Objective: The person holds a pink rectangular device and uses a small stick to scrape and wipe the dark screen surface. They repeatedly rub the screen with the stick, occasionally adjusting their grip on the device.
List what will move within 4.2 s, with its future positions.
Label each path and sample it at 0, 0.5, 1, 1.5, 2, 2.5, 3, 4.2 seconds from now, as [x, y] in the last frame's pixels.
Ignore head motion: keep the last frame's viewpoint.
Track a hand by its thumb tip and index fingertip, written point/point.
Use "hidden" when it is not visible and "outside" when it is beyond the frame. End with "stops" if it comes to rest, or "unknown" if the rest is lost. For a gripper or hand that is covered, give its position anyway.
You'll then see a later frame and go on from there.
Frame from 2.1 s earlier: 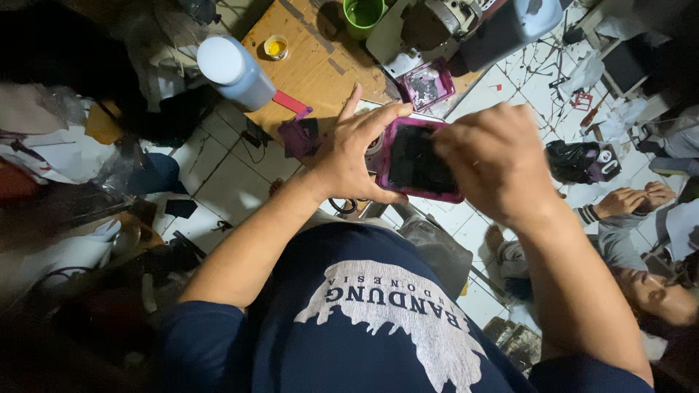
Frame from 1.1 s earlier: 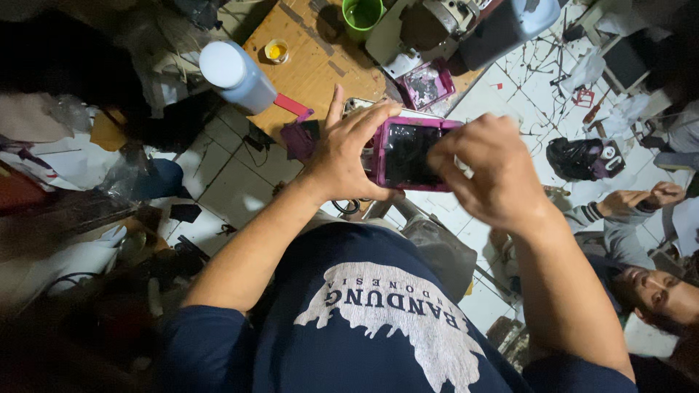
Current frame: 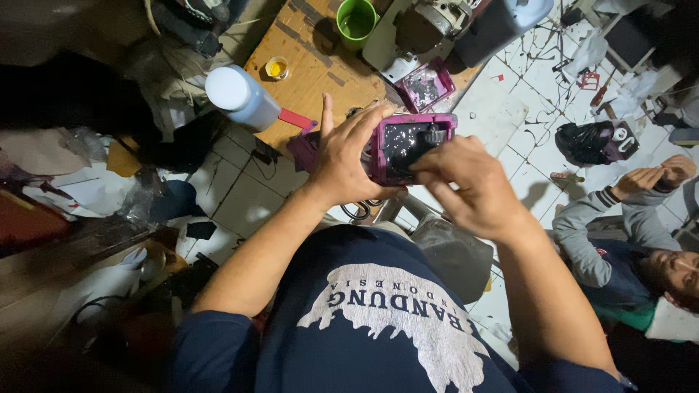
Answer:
right hand: [419, 175]/[412, 170] [418, 163]/[413, 158] [424, 143]/[416, 138] [422, 163]/[418, 165] [414, 172]/[408, 167] [420, 162]/[411, 156] [425, 156]/[414, 150] [415, 183]/[412, 184]

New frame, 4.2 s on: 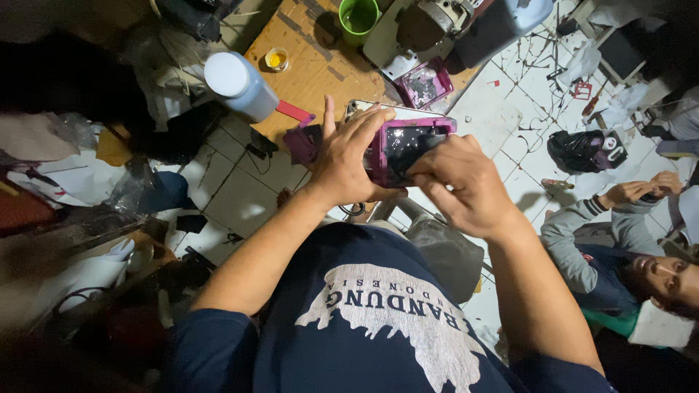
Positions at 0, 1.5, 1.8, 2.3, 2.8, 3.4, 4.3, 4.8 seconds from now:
right hand: [414, 175]/[410, 176] [419, 152]/[412, 144] [416, 159]/[403, 150] [422, 152]/[414, 145] [427, 152]/[420, 144] [419, 160]/[413, 153] [422, 161]/[413, 154] [432, 162]/[424, 161]

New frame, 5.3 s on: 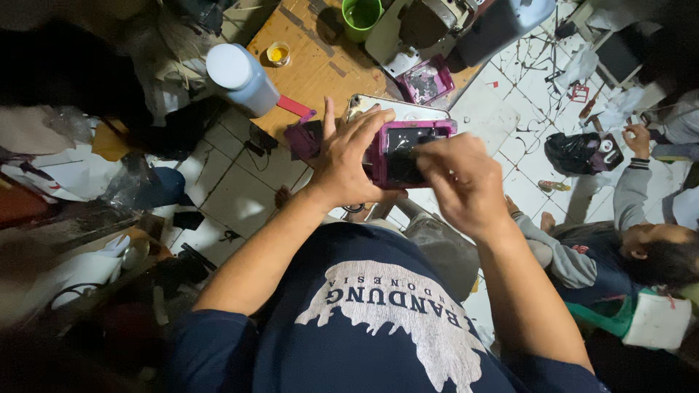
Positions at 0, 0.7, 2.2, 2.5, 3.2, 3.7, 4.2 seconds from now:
pink rectangular tray with dark interior: [416, 154] [416, 153] [412, 151] [414, 149] [411, 147] [412, 142] [412, 140]
right hand: [423, 161]/[415, 154] [428, 162]/[421, 157] [414, 153]/[406, 145] [413, 154]/[400, 144] [406, 174]/[403, 173] [410, 166]/[399, 158] [436, 154]/[430, 149]

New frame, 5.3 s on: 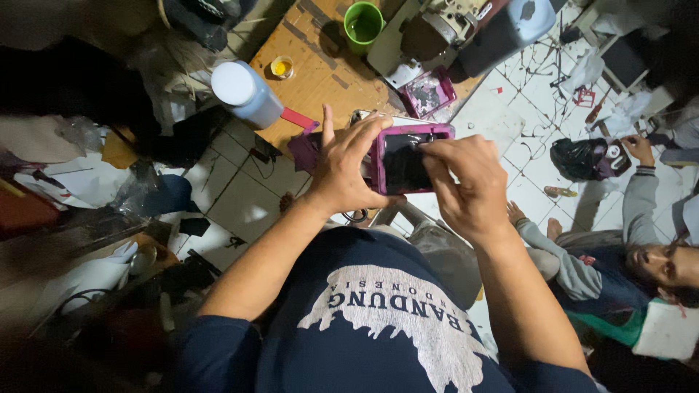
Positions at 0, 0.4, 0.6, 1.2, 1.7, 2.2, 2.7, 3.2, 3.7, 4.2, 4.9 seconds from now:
small thin dark stick: hidden hidden hidden hidden hidden hidden hidden hidden [430, 138] [432, 146] [459, 148]
right hand: [427, 157]/[419, 150] [417, 171]/[410, 167] [409, 171]/[400, 161] [407, 182]/[402, 176] [411, 171]/[400, 170] [427, 157]/[418, 147] [423, 164]/[416, 158] [422, 172]/[413, 171] [435, 144]/[430, 136] [446, 149]/[440, 142] [497, 155]/[487, 146]

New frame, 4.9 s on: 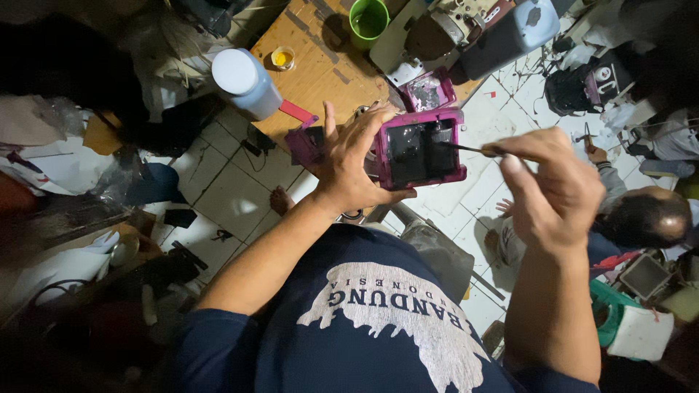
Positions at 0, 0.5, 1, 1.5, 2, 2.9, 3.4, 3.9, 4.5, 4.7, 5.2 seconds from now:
small thin dark stick: [470, 150] [473, 170] [463, 181] [436, 166] [433, 168] [427, 171] hidden hidden hidden hidden hidden
right hand: [508, 158]/[497, 149] [503, 187]/[495, 177] [483, 194]/[476, 185] [441, 172]/[436, 165] [429, 167]/[415, 161] [436, 177]/[427, 174] [431, 176]/[420, 171] [432, 170]/[426, 169] [429, 146]/[423, 137] [427, 148]/[423, 143] [412, 183]/[406, 177]

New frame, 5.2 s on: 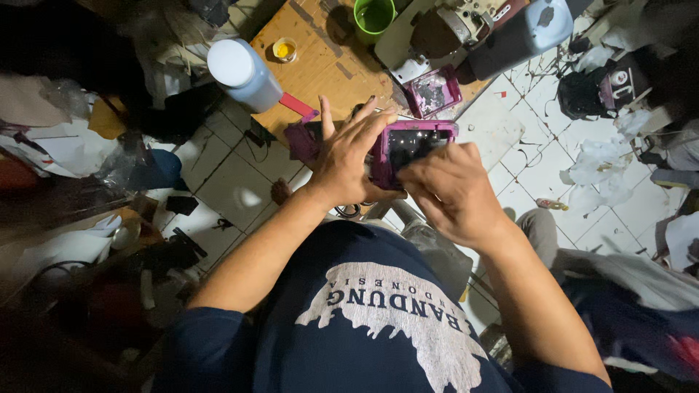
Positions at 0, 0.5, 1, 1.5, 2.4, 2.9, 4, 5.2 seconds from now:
small thin dark stick: hidden hidden hidden [417, 163] [435, 153] [445, 148] [443, 149] [452, 130]
left hand: [412, 196]/[397, 118] [412, 199]/[395, 122] [411, 201]/[392, 124] [410, 200]/[391, 125] [412, 203]/[395, 128] [398, 194]/[390, 119] [393, 188]/[401, 93] [382, 195]/[359, 95]
right hand: [406, 187]/[400, 180] [414, 171]/[405, 163] [425, 172]/[417, 166] [427, 169]/[420, 162] [413, 178]/[406, 173] [462, 152]/[458, 142] [448, 154]/[454, 143] [462, 132]/[464, 124]

